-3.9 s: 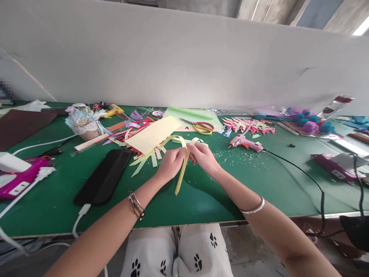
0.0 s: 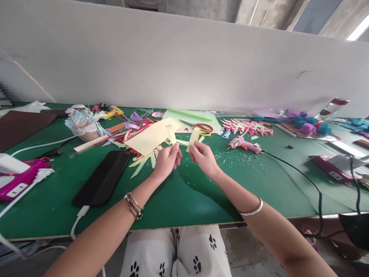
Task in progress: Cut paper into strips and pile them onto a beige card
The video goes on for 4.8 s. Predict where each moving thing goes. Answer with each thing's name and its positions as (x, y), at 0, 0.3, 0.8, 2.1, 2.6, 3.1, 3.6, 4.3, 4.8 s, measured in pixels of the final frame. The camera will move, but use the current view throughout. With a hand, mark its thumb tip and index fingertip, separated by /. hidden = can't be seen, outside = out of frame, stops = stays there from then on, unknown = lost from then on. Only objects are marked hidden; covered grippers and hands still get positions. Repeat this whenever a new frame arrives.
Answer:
pale yellow paper strip: (194, 138) (198, 131) (208, 111) (170, 162) (189, 148) (183, 156) (183, 155) (184, 153) (182, 148)
pale yellow paper strip: (172, 136) (178, 149) (186, 173) stops
left hand: (181, 143)/(180, 158) (176, 140)/(184, 170) (178, 129)/(181, 118) (186, 140)/(186, 155) (180, 157)/(177, 167) (176, 159)/(175, 166) (177, 157)/(175, 162) (169, 156)/(171, 161) (162, 155)/(164, 159)
right hand: (190, 145)/(195, 155) (194, 138)/(199, 147) (204, 131)/(212, 143) (191, 144)/(185, 136) (201, 143)/(199, 139) (192, 160)/(194, 165) (192, 161)/(202, 164) (200, 158)/(201, 160) (212, 147)/(208, 148)

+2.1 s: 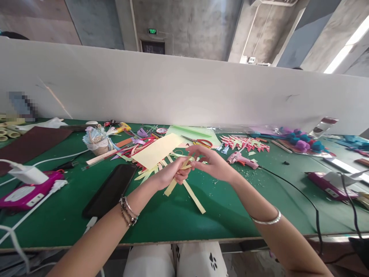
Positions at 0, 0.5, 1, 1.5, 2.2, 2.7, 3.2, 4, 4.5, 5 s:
pale yellow paper strip: (178, 176) (191, 166) (186, 172) (187, 171) (189, 169) (187, 165) (188, 165) (187, 164) (182, 159) (189, 155)
left hand: (189, 157)/(189, 170) (184, 172)/(181, 180) (180, 174)/(179, 179) (181, 171)/(179, 176) (174, 170)/(175, 175) (169, 169)/(170, 173) (168, 170)/(168, 174) (169, 166)/(170, 171) (162, 162)/(162, 166) (168, 180)/(172, 180)
right hand: (193, 160)/(188, 154) (202, 159)/(200, 156) (194, 175)/(196, 179) (194, 175)/(203, 178) (201, 172)/(202, 174) (211, 164)/(208, 163) (212, 160)/(208, 163) (207, 160)/(206, 165) (204, 153)/(201, 158) (199, 149)/(200, 148)

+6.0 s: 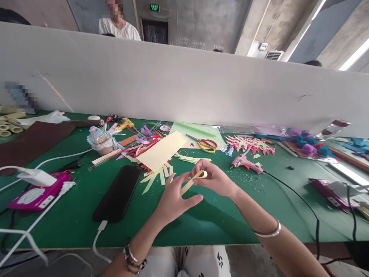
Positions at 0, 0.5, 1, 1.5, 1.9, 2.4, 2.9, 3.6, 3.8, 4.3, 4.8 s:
pale yellow paper strip: (193, 181) (197, 179) (188, 186) (187, 186) (187, 185) (192, 184) (190, 181) (188, 169) stops
left hand: (199, 194)/(194, 180) (188, 187)/(184, 198) (184, 187)/(183, 193) (184, 186)/(185, 194) (181, 185)/(182, 192) (174, 185)/(175, 193) (169, 184)/(171, 189) (153, 192)/(156, 196) (153, 194)/(157, 199) (153, 200)/(157, 205) (160, 213)/(165, 206)
right hand: (195, 180)/(199, 176) (200, 185)/(195, 169) (194, 191)/(201, 197) (194, 187)/(194, 193) (195, 188)/(197, 192) (210, 184)/(211, 190) (213, 178)/(212, 181) (204, 157)/(203, 157) (184, 157)/(177, 149) (174, 150)/(168, 150) (189, 129)/(184, 132)

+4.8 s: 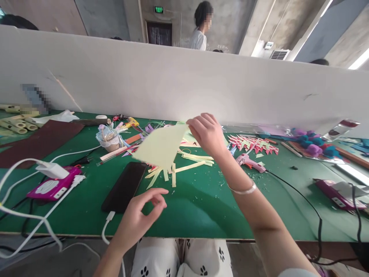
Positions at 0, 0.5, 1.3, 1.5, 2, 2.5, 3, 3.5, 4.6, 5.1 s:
pale yellow paper sheet: (162, 146) (203, 193) (198, 196) (198, 193) (197, 191) (197, 192) (198, 193) (197, 193) (198, 199) (200, 202)
left hand: (163, 204)/(167, 198) (198, 230)/(206, 218) (181, 198)/(177, 206) (179, 194)/(177, 199) (194, 224)/(197, 201) (195, 228)/(197, 199) (193, 234)/(195, 202) (191, 233)/(193, 203) (148, 249)/(156, 210) (195, 237)/(196, 205)
right hand: (191, 127)/(187, 129) (206, 208)/(203, 208) (202, 197)/(205, 203) (200, 193)/(204, 197) (199, 189)/(204, 194) stops

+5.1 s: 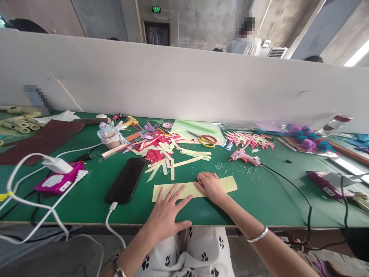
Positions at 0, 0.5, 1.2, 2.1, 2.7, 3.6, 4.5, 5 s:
left hand: (192, 223)/(193, 195) (191, 228)/(191, 197) (182, 224)/(187, 196) (184, 194)/(185, 182) (182, 203)/(185, 203) (179, 190)/(169, 196) (176, 192)/(170, 198) (175, 191)/(167, 198)
right hand: (197, 180)/(200, 184) (193, 225)/(188, 197) (226, 210)/(227, 189) (218, 189)/(215, 179) (221, 202)/(213, 201) (221, 191)/(226, 197) (196, 190)/(202, 196) (198, 190)/(202, 195)

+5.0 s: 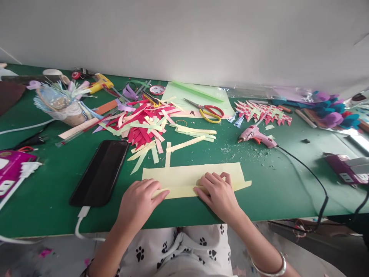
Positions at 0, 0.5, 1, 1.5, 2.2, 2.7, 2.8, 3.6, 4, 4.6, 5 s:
left hand: (168, 189)/(157, 197) (161, 188)/(154, 194) (190, 218)/(196, 195) (161, 239)/(163, 198) (160, 237)/(159, 200) (218, 233)/(216, 191) (219, 234)/(217, 193) (188, 232)/(191, 196) (182, 234)/(184, 197) (173, 233)/(175, 198) (153, 237)/(153, 203)
right hand: (199, 185)/(203, 190) (199, 182)/(202, 190) (197, 185)/(201, 189) (198, 184)/(202, 190) (222, 184)/(226, 189) (222, 185)/(227, 188) (226, 184)/(230, 188) (232, 180)/(234, 187) (194, 219)/(189, 193) (206, 223)/(202, 193) (237, 211)/(235, 188)

